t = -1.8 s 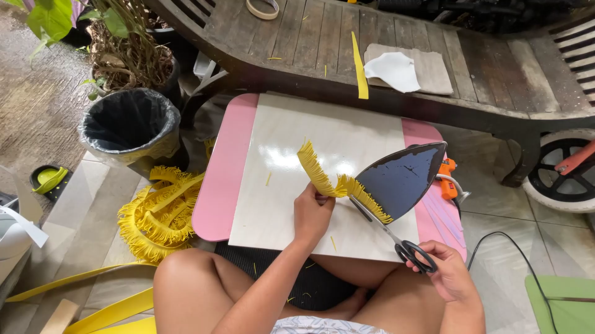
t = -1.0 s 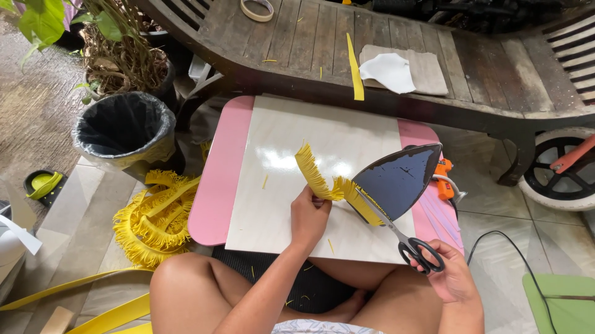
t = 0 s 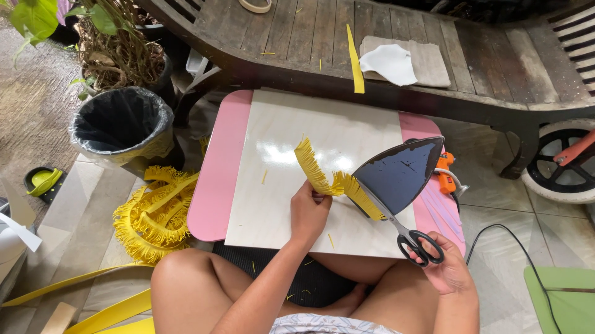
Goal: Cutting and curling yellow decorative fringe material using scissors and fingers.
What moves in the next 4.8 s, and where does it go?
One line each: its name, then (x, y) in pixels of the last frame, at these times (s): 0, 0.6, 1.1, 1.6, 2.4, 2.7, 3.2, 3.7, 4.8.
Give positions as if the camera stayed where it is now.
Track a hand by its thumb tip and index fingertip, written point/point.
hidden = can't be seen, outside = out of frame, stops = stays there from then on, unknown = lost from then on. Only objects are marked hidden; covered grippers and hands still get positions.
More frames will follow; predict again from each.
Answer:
black-handled scissors: (403, 232) (403, 233) (402, 244) (404, 244) (404, 242) (403, 245) (408, 242) (411, 241) (400, 237)
right hand: (422, 242)/(427, 248) (423, 249)/(422, 247) (422, 257)/(420, 259) (423, 258)/(422, 258) (424, 257)/(424, 257) (422, 260)/(422, 261) (432, 256)/(432, 258) (432, 254)/(435, 259) (420, 251)/(420, 252)

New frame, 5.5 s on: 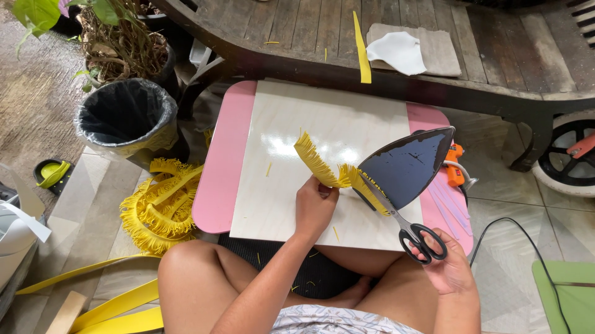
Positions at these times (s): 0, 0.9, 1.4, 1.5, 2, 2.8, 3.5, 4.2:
black-handled scissors: (406, 227) (405, 225) (405, 228) (404, 229) (403, 239) (418, 239) (417, 233) (402, 238)
right hand: (426, 236)/(427, 241) (427, 235)/(422, 232) (423, 242)/(421, 238) (421, 243)/(418, 240) (422, 252)/(419, 249) (440, 255)/(436, 253) (438, 247)/(437, 248) (422, 250)/(419, 249)

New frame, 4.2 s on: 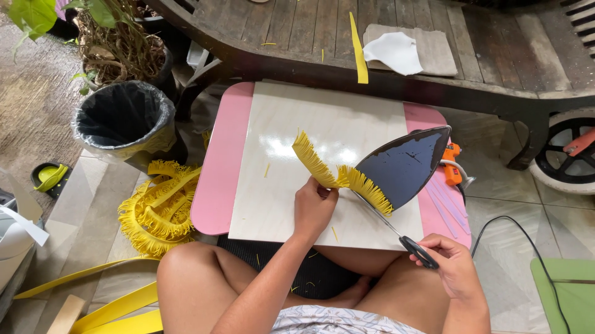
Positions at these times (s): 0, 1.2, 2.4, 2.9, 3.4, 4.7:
black-handled scissors: (401, 238) (407, 238) (426, 251) (404, 240) (415, 235) (405, 230)
right hand: (421, 249)/(417, 248) (427, 250)/(423, 248) (447, 266)/(444, 264) (421, 252)/(418, 251) (438, 250)/(433, 250) (425, 245)/(421, 244)

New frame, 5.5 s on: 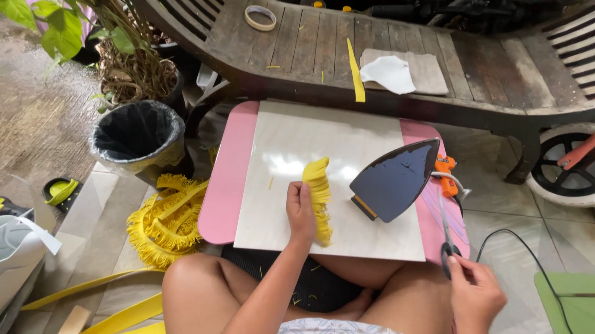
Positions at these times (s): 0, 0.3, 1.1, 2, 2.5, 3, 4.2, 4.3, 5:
yellow fringed foam strip: (319, 197) (312, 199) (343, 238) (301, 229) (302, 230) (296, 231) (312, 229) (308, 226) (297, 219)
black-handled scissors: (447, 238) (435, 233) (429, 232) stops
left hand: (303, 186)/(309, 193) (294, 185)/(304, 200) (325, 238)/(329, 251) (311, 246)/(301, 260) (311, 241)/(302, 256) (279, 233)/(282, 245) (303, 242)/(305, 257) (308, 240)/(303, 258) (288, 228)/(291, 242)
right hand: (454, 259)/(458, 258) (435, 251)/(439, 249) (352, 257)/(339, 235) (314, 251)/(325, 274) (298, 267)/(317, 284) (369, 239)/(324, 229) (342, 237)/(332, 257) (338, 253)/(330, 272) (333, 244)/(321, 252)

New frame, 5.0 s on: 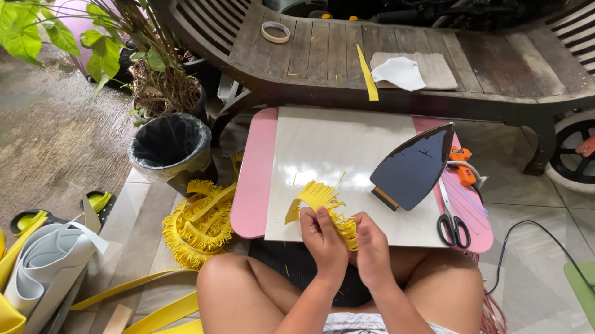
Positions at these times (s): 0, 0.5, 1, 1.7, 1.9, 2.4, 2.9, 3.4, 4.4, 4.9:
yellow fringed foam strip: (326, 204) (329, 207) (313, 207) (332, 214) (335, 215) (339, 221) (334, 234) (343, 226) (350, 231) (345, 221)
left hand: (319, 211)/(322, 225) (335, 217)/(328, 234) (299, 209)/(310, 209) (364, 229)/(359, 220) (367, 231)/(364, 227) (374, 240)/(370, 234) (364, 227)/(361, 226) (375, 229)/(379, 218) (377, 242)/(374, 234) (364, 238)/(357, 210)
right hand: (361, 224)/(349, 235) (324, 258)/(352, 263) (351, 256)/(349, 228) (374, 233)/(376, 223) (377, 234)/(378, 228) (377, 239)/(384, 229) (370, 239)/(372, 231) (388, 230)/(385, 233) (378, 256)/(380, 229) (390, 245)/(394, 244)

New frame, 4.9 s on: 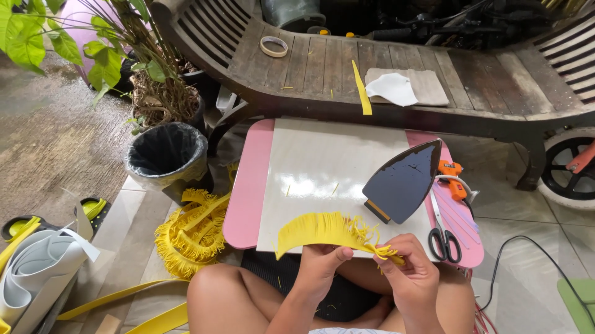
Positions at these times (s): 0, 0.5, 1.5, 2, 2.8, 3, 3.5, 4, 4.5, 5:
yellow fringed foam strip: (335, 231) (347, 229) (323, 267) (324, 278) (370, 299) (362, 304) (360, 313) (367, 309) (362, 320) (348, 280)
left hand: (352, 248)/(346, 221) (342, 248)/(358, 224) (341, 282)/(344, 272) (356, 295)/(367, 299) (384, 321)/(391, 298) (378, 316)/(388, 307) outside/(384, 311) (361, 308)/(374, 292) outside/(384, 315) (383, 292)/(368, 283)
right hand: (378, 256)/(381, 255) (358, 266)/(362, 264) (361, 303)/(363, 305) outside (401, 333)/(406, 331) outside/(395, 330) outside outside/(392, 324) outside (386, 293)/(385, 291)

